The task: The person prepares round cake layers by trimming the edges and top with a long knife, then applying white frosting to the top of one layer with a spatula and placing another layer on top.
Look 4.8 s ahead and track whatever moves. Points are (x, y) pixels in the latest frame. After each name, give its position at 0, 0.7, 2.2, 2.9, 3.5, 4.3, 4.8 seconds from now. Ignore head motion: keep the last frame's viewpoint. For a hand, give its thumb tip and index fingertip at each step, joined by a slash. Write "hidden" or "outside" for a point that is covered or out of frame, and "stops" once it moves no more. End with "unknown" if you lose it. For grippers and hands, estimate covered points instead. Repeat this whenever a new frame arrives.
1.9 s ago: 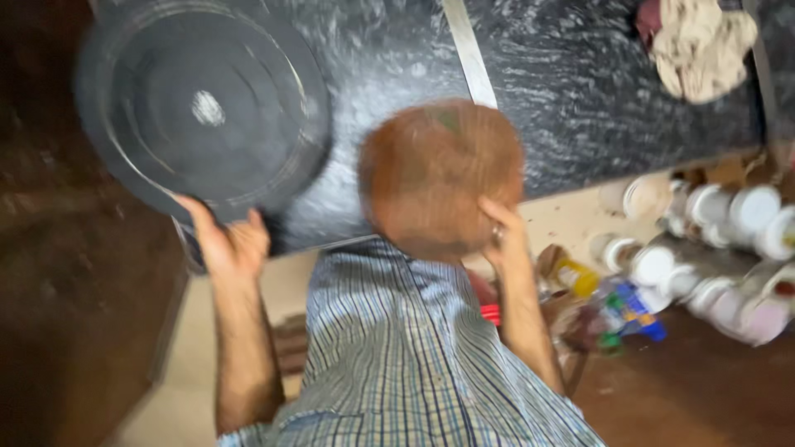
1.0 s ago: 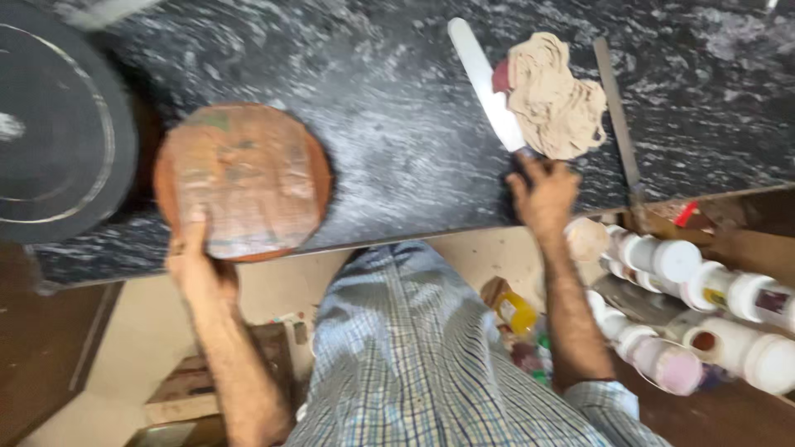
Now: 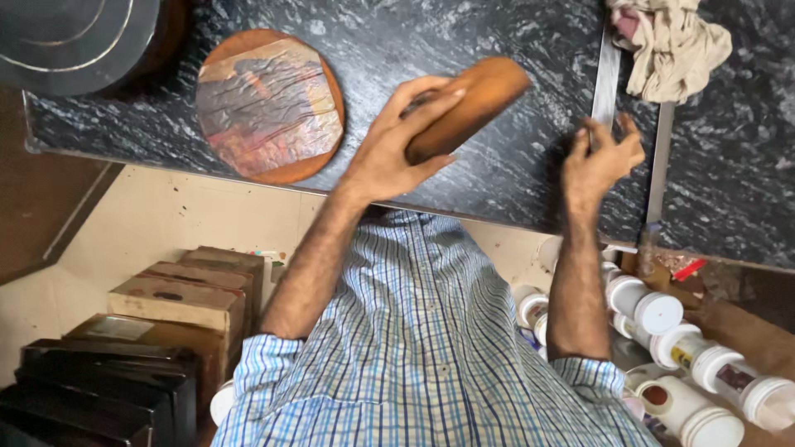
round brown cake layer: (466, 109) (465, 110) (439, 135) (442, 131) (431, 129) (439, 130) (438, 133)
left hand: (448, 157)/(450, 87) (462, 146)/(465, 73) (417, 139)/(431, 105) (423, 136)/(435, 102) (411, 125)/(421, 93) (421, 143)/(429, 103) (420, 137)/(428, 101)
right hand: (582, 139)/(585, 122) (473, 132)/(486, 131) (442, 160)/(444, 139) (439, 162)/(431, 155) (454, 173)/(451, 160) (438, 173)/(426, 155) (444, 151)/(450, 139)

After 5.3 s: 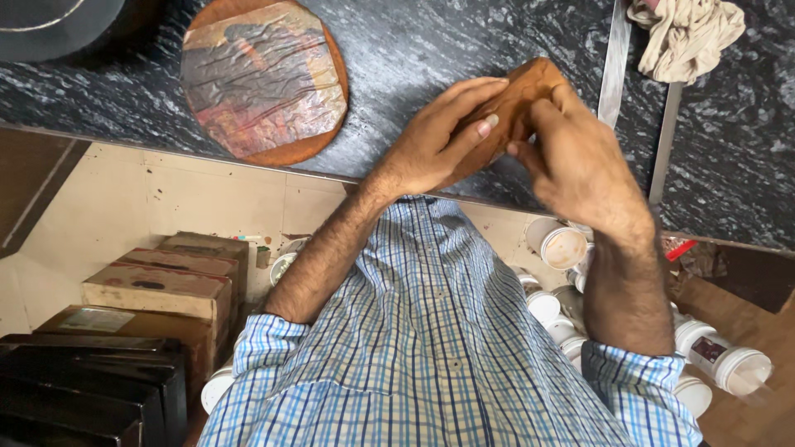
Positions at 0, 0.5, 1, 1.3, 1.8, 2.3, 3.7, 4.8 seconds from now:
round brown cake layer: (507, 112) (508, 108) (478, 110) (454, 111) (456, 123) (452, 122) (311, 25) (311, 25)
round brown cake layer: (265, 81) (265, 81) (265, 81) (265, 81) (265, 81) (265, 81) (326, 129) (455, 139)
greasy paper cake liner: hidden hidden (490, 125) (474, 110) (540, 89) (678, 105) (500, 191) (500, 257)
greasy paper cake liner: (263, 79) (263, 79) (263, 79) (263, 79) (263, 79) (263, 79) (331, 126) hidden
left hand: (490, 120)/(499, 81) (485, 116)/(495, 74) (429, 87)/(441, 52) (439, 127)/(398, 55) (435, 137)/(411, 59) (392, 130)/(387, 59) (326, 160)/(278, 122) (455, 182)/(459, 129)
right hand: (514, 146)/(528, 135) (507, 157)/(513, 125) (537, 152)/(538, 147) (511, 154)/(534, 119) (579, 80)/(590, 89) (721, 105)/(754, 89) (501, 163)/(497, 162) (473, 166)/(479, 151)

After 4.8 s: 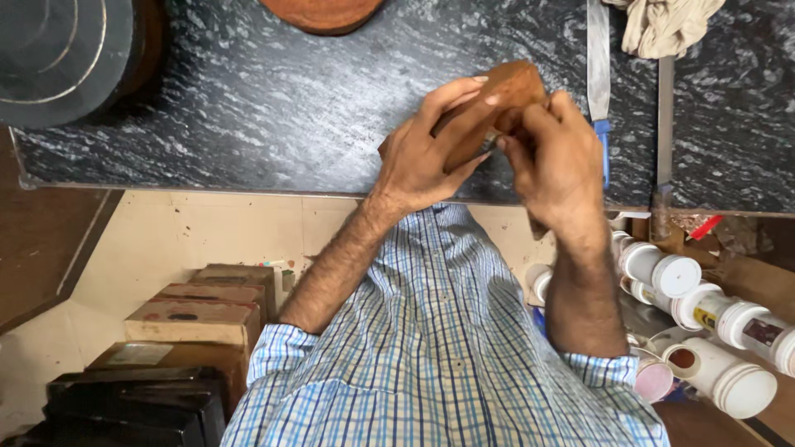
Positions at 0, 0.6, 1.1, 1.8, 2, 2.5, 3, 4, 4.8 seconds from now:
round brown cake layer: (484, 106) (462, 130) (436, 128) (435, 146) (431, 141) (372, 97) (391, 110) (288, 91) (288, 91)
greasy paper cake liner: (537, 223) (491, 219) (490, 222) (536, 217) (511, 211) hidden hidden hidden hidden
greasy paper cake liner: hidden hidden hidden hidden hidden (461, 132) (498, 138) (772, 298) hidden
left hand: (483, 156)/(487, 96) (458, 125)/(441, 60) (426, 129)/(425, 88) (444, 161)/(429, 117) (431, 157)/(421, 115) (297, 87)/(320, 62) (348, 133)/(336, 116) (352, 127)/(301, 97) (355, 66)/(307, 28)
right hand: (502, 135)/(508, 118) (472, 180)/(479, 142) (477, 172)/(472, 153) (480, 137)/(488, 128) (476, 134)/(482, 131) (525, 171)/(528, 144) (477, 155)/(491, 130) (768, 266)/(782, 256) (593, 137)/(603, 107)

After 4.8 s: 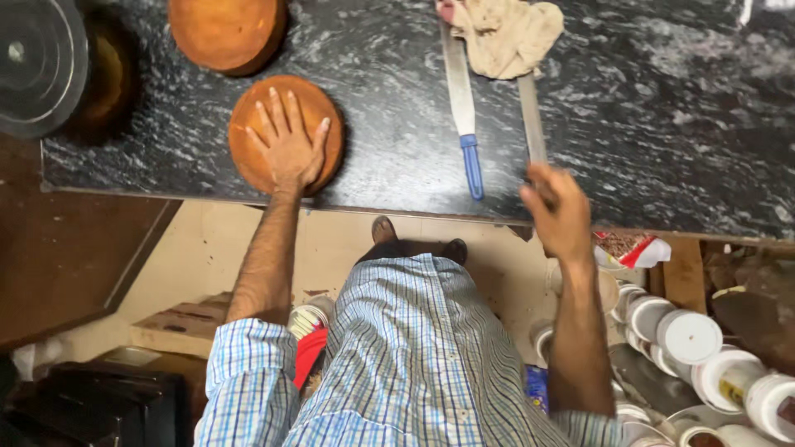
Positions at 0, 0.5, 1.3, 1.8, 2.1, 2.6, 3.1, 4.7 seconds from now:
round brown cake layer: (286, 134) (319, 166) (294, 162) (294, 162) (284, 188) (312, 164) (293, 157) (293, 157)
blue-handled spatula: (462, 107) (462, 107) (510, 147) (452, 155) (543, 160) (606, 234) (517, 205) (517, 205)
beige cloth rag: (503, 35) (458, 2) (13, 185) stops
long dark-handled knife: (533, 124) (533, 124) (533, 124) (533, 124) (533, 124) (533, 124) (451, 176) (329, 185)
left hand: (326, 124)/(288, 94) (263, 162)/(279, 139) (246, 142)/(215, 126) (235, 67)/(229, 69) (254, 184)/(227, 157) (293, 162)/(258, 149) (319, 120)/(287, 95) (321, 120)/(291, 97)
right hand: (528, 192)/(536, 165) outside (493, 214)/(520, 185) (468, 220)/(485, 208) (529, 236)/(544, 239) (569, 258)/(601, 243) (465, 266)/(477, 239) (340, 248)/(356, 228)

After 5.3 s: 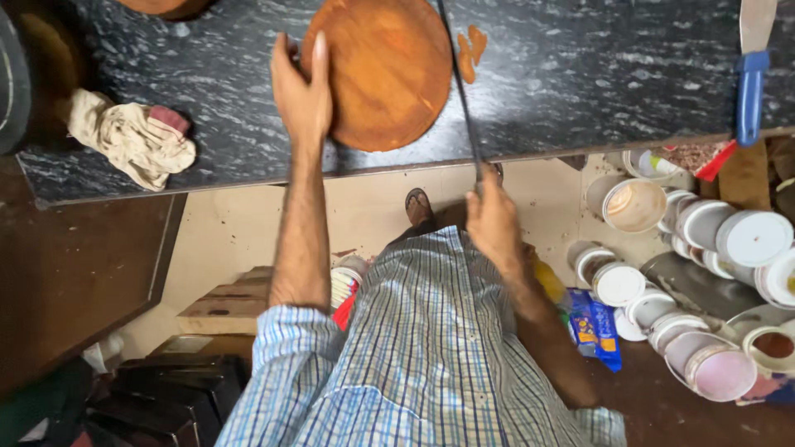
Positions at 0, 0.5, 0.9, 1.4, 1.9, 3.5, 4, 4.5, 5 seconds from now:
round brown cake layer: (378, 72) (391, 78) (377, 81) (386, 75) (406, 70) (413, 96) stops
long dark-handled knife: (463, 99) (479, 128) (526, 104) (506, 109) (558, 92) (482, 151) (441, 167) (412, 165) (400, 203)
left hand: (322, 48)/(283, 38) (352, 103)/(344, 80) (415, 56)/(366, 7) (432, 71)/(401, 14) (369, 101)/(321, 80) (475, 83)/(436, 43) unknown
right hand: (475, 197)/(489, 168) (489, 199)/(495, 166) (522, 210)/(536, 176) (511, 212)/(519, 174) (542, 200)/(553, 186) (467, 192)/(457, 207) (435, 196)/(428, 208) (409, 190)/(403, 196) (408, 226)/(401, 227)

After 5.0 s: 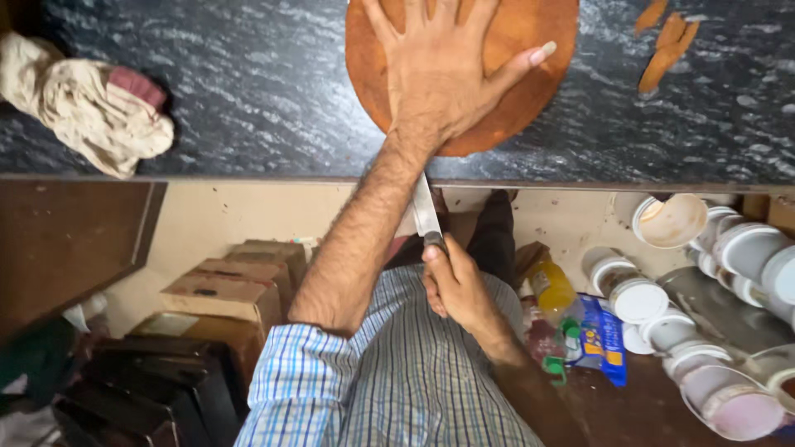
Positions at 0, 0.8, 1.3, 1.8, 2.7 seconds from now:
round brown cake layer: outside outside outside outside (337, 100)
round brown cake layer: (462, 60) (451, 28) outside outside outside
long dark-handled knife: (425, 209) (489, 284) outside outside outside
left hand: (544, 43)/outside (485, 141)/(504, 69) outside outside (297, 144)/(274, 116)
right hand: (426, 233)/(416, 232) (549, 318)/(557, 302) (748, 249)/(763, 251) outside outside

